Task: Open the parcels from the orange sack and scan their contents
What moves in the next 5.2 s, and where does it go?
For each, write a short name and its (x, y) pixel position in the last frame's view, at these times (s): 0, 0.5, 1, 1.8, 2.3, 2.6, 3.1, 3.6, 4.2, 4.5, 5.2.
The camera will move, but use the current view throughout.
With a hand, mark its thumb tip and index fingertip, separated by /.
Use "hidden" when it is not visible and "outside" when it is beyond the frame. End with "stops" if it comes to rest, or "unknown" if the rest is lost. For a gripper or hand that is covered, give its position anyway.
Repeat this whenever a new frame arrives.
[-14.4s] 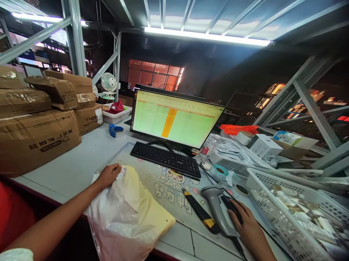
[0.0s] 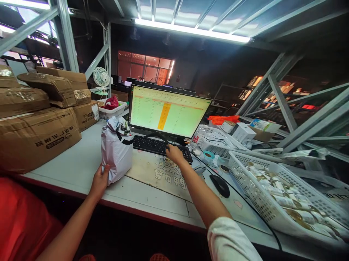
white printed mailer bag: (117, 150) (118, 153) (117, 152) (133, 170) (131, 170) (128, 168) (140, 173) (140, 173) (136, 177) stops
black and yellow utility knife: (193, 188) (193, 188) (193, 188) (189, 184) (140, 152) (140, 179) (178, 181) (179, 184) (180, 187) stops
left hand: (108, 164)/(110, 165) (110, 165)/(112, 162) (108, 164)/(111, 162) (119, 168)/(122, 174) (117, 169)/(119, 176) (114, 168)/(112, 179) (134, 181)/(134, 184) (143, 172)/(144, 173) (144, 172)/(145, 171) (141, 176)/(144, 171) (145, 171)/(145, 169)
right hand: (168, 151)/(168, 150) outside outside (191, 192)/(190, 182) (151, 160)/(147, 149) (147, 190)/(140, 177) (187, 196)/(181, 185) (156, 166)/(152, 158) (137, 162)/(134, 155) (138, 162)/(134, 155) (139, 165)/(134, 155)

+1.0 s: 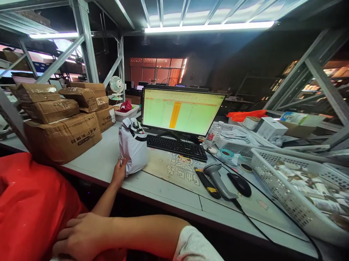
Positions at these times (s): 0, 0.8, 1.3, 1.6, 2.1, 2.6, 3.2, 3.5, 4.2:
white printed mailer bag: (133, 147) (147, 163) (145, 163) (142, 162) (153, 165) (153, 166) (150, 170) stops
black and yellow utility knife: (207, 183) (203, 180) (152, 146) (153, 170) (191, 177) (191, 178) stops
left hand: (125, 158)/(128, 157) (135, 161)/(138, 167) (133, 162)/(135, 169) (131, 161)/(129, 171) (148, 171)/(148, 175) (156, 166)/(157, 167) (157, 165)/(158, 165) (155, 169)/(157, 166) (158, 165)/(158, 163)
right hand: outside/(57, 256) (206, 188)/(205, 179) (162, 154)/(159, 145) (160, 179)/(153, 169) (200, 191)/(194, 180) (168, 161)/(165, 153) (151, 158)/(148, 152) (151, 158)/(148, 152) (153, 160)/(148, 152)

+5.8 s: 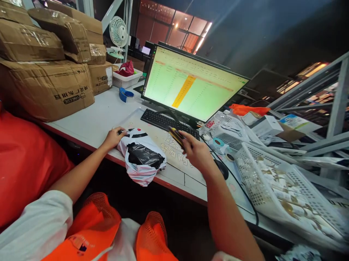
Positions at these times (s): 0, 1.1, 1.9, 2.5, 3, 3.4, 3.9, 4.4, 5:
white printed mailer bag: (141, 156) (142, 158) (132, 158) (132, 158) (131, 158) (135, 160) (141, 185) (110, 238) (118, 230)
black and yellow utility knife: (177, 137) (179, 159) (183, 165) stops
black plastic wrapping: (145, 155) (155, 158) (130, 177) (132, 172) (131, 168) (125, 178) (132, 206) outside (80, 249)
white and blue beauty box: hidden hidden (138, 162) (135, 158) (131, 158) (135, 162) (129, 196) (98, 251) (109, 236)
left hand: (126, 133)/(126, 132) (150, 157)/(149, 158) (123, 193)/(123, 202) (120, 158)/(114, 143) (119, 140)/(118, 141) (123, 132)/(123, 138) (132, 179)/(138, 177) (108, 218)/(108, 218) (118, 200)/(115, 200)
right hand: (180, 142)/(176, 136) (177, 160)/(174, 152) (145, 145)/(132, 135) (138, 145)/(133, 137) (126, 144)/(128, 131) (139, 135)/(145, 129) (143, 191)/(154, 168) (117, 231)/(116, 231) (133, 222)/(135, 219)

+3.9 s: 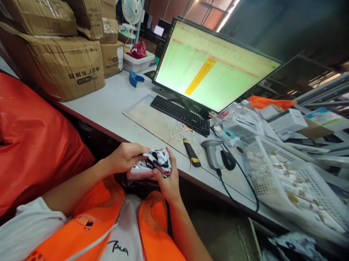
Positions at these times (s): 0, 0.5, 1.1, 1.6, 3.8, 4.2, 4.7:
white printed mailer bag: (152, 164) (121, 204) (128, 200) (134, 191) hidden hidden hidden
grey barcode scanner: (213, 154) (213, 154) (213, 154) (213, 154) (213, 154) (212, 148) (209, 146)
black plastic wrapping: (143, 180) (92, 216) (97, 207) (100, 207) hidden hidden hidden
white and blue beauty box: (141, 171) (112, 212) (120, 203) (124, 197) (154, 137) (160, 144) (155, 126)
left hand: (145, 157)/(149, 157) (120, 189)/(120, 189) (128, 176)/(125, 176) (122, 181)/(127, 186) (145, 145)/(141, 134) (146, 146)/(148, 134) (145, 131)/(138, 128)
right hand: (154, 169)/(165, 150) (128, 199)/(127, 200) (142, 195)/(142, 193) (142, 188)/(142, 187) (266, 192)/(269, 191) (206, 151)/(213, 151) (207, 156)/(210, 155)

